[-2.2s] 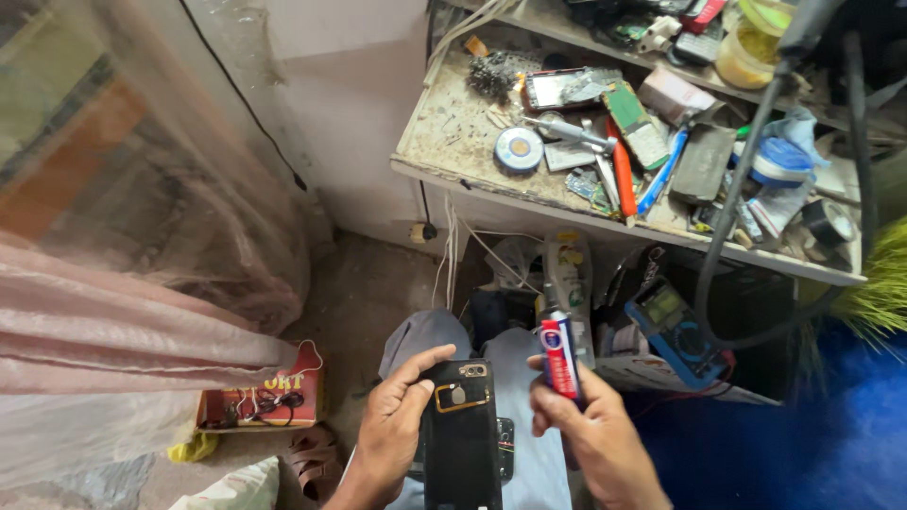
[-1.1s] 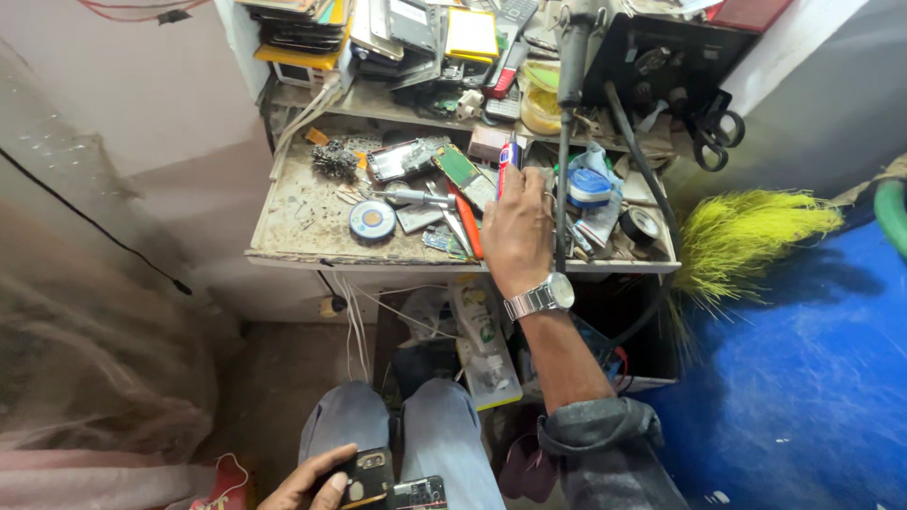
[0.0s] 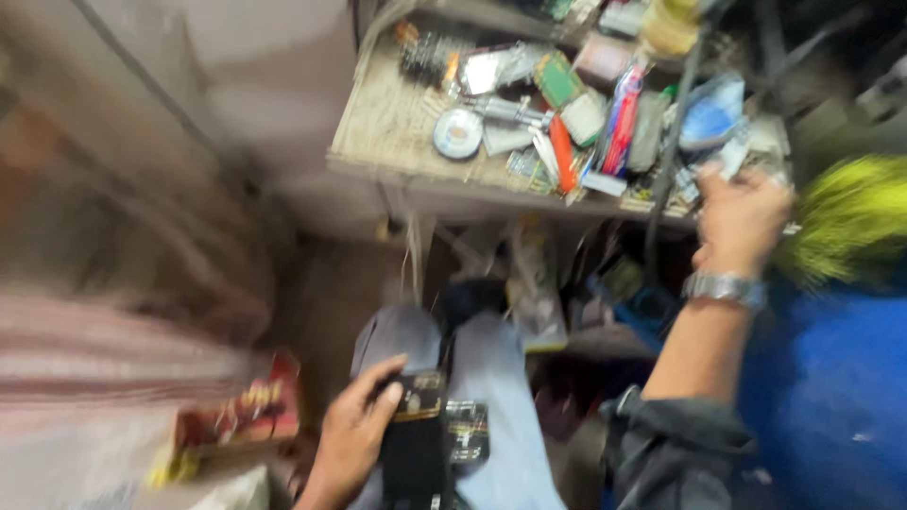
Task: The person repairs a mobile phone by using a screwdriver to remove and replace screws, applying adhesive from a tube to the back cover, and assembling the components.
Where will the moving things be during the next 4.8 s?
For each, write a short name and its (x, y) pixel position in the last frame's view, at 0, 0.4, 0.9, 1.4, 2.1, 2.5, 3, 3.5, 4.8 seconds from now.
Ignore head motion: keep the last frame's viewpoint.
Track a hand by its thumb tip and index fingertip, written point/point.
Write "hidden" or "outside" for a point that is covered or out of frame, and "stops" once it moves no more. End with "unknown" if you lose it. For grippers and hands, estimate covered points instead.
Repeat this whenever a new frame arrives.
red and blue adhesive tube: (621, 122) (621, 122) (606, 132) (644, 113) (477, 399) (515, 383) (534, 391) (480, 408) (454, 422)
black phone back cover: (414, 436) (416, 447) (423, 472) (375, 457) (305, 278) (298, 152) (360, 333) (397, 408) (412, 423)
left hand: (395, 393)/(398, 366) (389, 384)/(403, 364) (429, 444)/(436, 430) (369, 393)/(388, 403) (360, 270)/(349, 252) (405, 147)/(407, 144) (271, 245)/(353, 219) (300, 346)/(393, 301) (318, 352)/(409, 311)
right hand: (706, 167)/(719, 175) (756, 149)/(774, 151) (606, 132)/(629, 141) (627, 124)/(670, 125) (468, 424)/(457, 400) (511, 407)/(493, 370) (545, 412)/(545, 384) (525, 421)/(533, 386) (477, 432)/(490, 392)

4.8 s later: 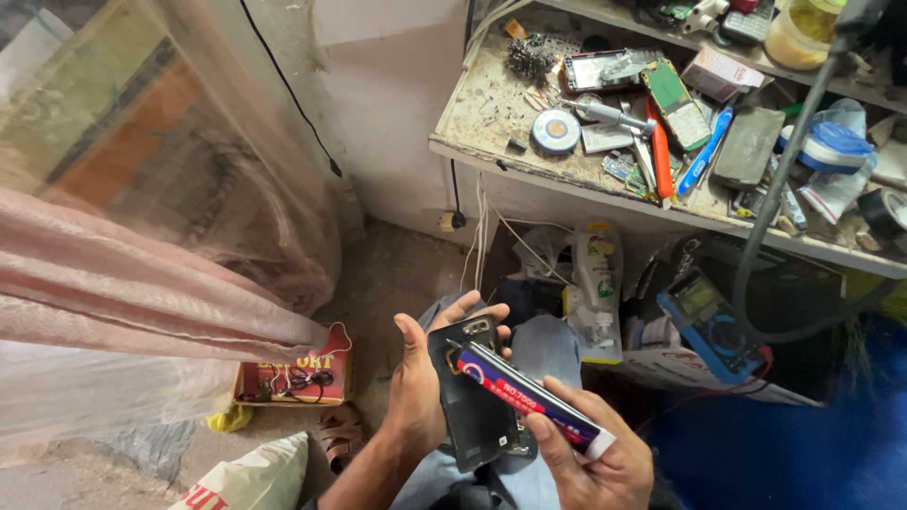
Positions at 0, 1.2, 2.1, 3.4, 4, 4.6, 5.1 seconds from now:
red and blue adhesive tube: (530, 398) (522, 394) (540, 391) (562, 387) (563, 401) (566, 419) (567, 432)
black phone back cover: (472, 399) (473, 400) (468, 397) (469, 392) (464, 387) (462, 382) (461, 378)
left hand: (394, 315)/(479, 293) (392, 327)/(473, 293) (390, 328)/(471, 295) (389, 328)/(469, 294) (390, 328)/(462, 290) (390, 324)/(457, 285) (391, 318)/(456, 278)
right hand: (535, 421)/(550, 385) (525, 416)/(541, 383) (543, 410)/(558, 380) (565, 400)/(579, 374) (563, 415)/(575, 390) (566, 428)/(580, 406) (568, 441)/(582, 419)

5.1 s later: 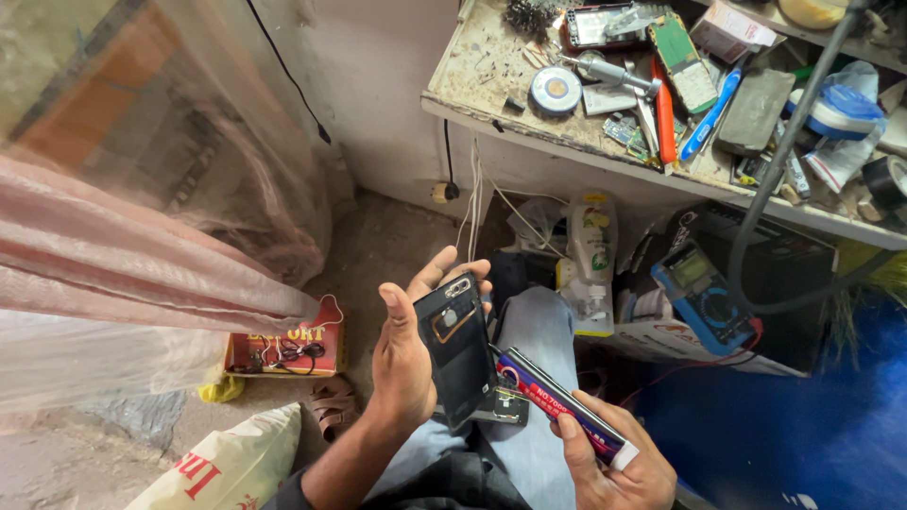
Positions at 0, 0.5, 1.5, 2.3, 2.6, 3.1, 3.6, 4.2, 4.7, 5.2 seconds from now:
red and blue adhesive tube: (563, 407) (567, 419) (578, 441) (566, 455) (562, 461) (552, 472) (544, 474) (537, 459) (537, 449) (537, 438)
left hand: (384, 290)/(451, 252) (382, 290)/(452, 251) (372, 282)/(446, 242) (367, 281)/(444, 240) (367, 279)/(444, 239) (371, 280)/(445, 238) (374, 280)/(450, 240) (376, 283)/(459, 246) (390, 281)/(470, 253) (398, 288)/(476, 261)
right hand: (563, 415)/(578, 394) (566, 427)/(579, 404) (580, 449)/(591, 429) (570, 464)/(579, 441) (568, 471)/(577, 448) (560, 479)/(572, 461) (552, 483)/(563, 459) (545, 467)/(556, 446) (544, 460)/(553, 433) (543, 449)/(553, 423)

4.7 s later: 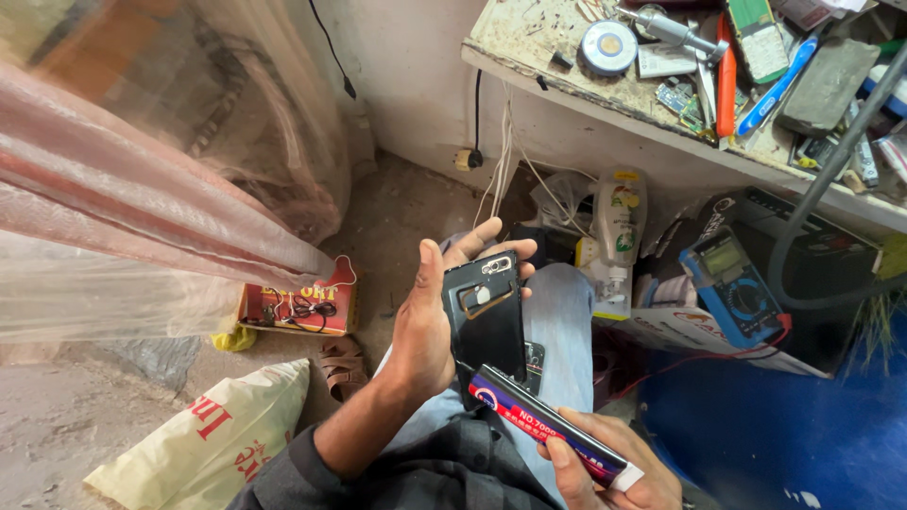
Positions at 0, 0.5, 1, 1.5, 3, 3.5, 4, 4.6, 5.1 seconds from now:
red and blue adhesive tube: (550, 426) (552, 415) (553, 404) (559, 391) (555, 430) (554, 453) (550, 472) (568, 470) (604, 464)
black phone back cover: (485, 327) (490, 333) (492, 336) (497, 347) (491, 340) (489, 332) (482, 327) (477, 324) (473, 325)
left hand: (417, 242)/(498, 222) (426, 249)/(504, 230) (427, 253)/(506, 234) (437, 263)/(514, 242) (425, 247)/(508, 233) (420, 239)/(501, 223) (405, 231)/(493, 211) (395, 228)/(483, 205) (392, 226)/(480, 207)
right hand: (557, 438)/(567, 413) (558, 427)/(569, 402) (558, 418)/(568, 392) (565, 409)/(576, 377) (559, 438)/(572, 415) (560, 465)/(574, 437) (560, 490)/(576, 455) (579, 482)/(592, 457) (612, 475)/(627, 454)

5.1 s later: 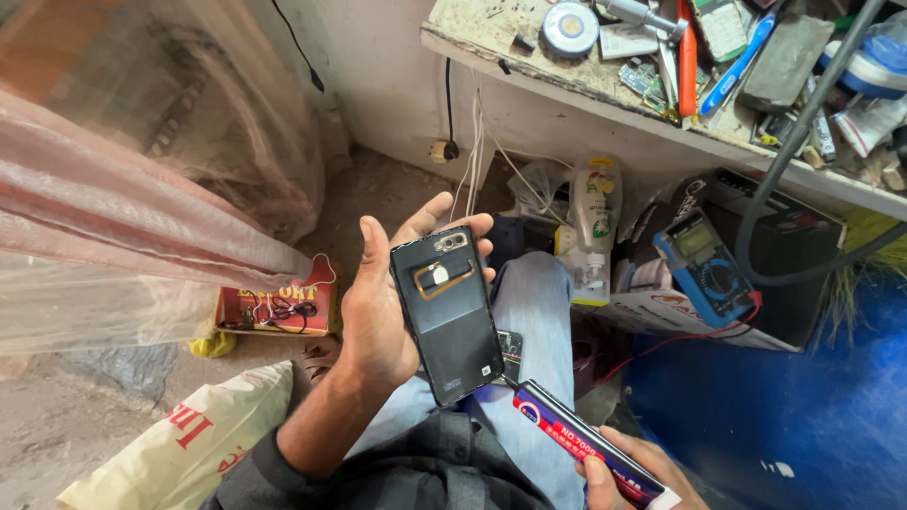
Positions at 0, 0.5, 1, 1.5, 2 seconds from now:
red and blue adhesive tube: (588, 446) (616, 391) (528, 373) (564, 356) (546, 404)
black phone back cover: (446, 315) (423, 318) (482, 374) (424, 352) (415, 335)
left hand: (357, 218)/(450, 195) (333, 225)/(434, 208) (526, 395)/(538, 346) (368, 254)/(448, 227) (323, 232)/(405, 210)
right hand: (596, 456)/(611, 435) (644, 413)/(637, 386) (552, 388)/(524, 356) (581, 404)/(569, 360) (549, 425)/(571, 394)

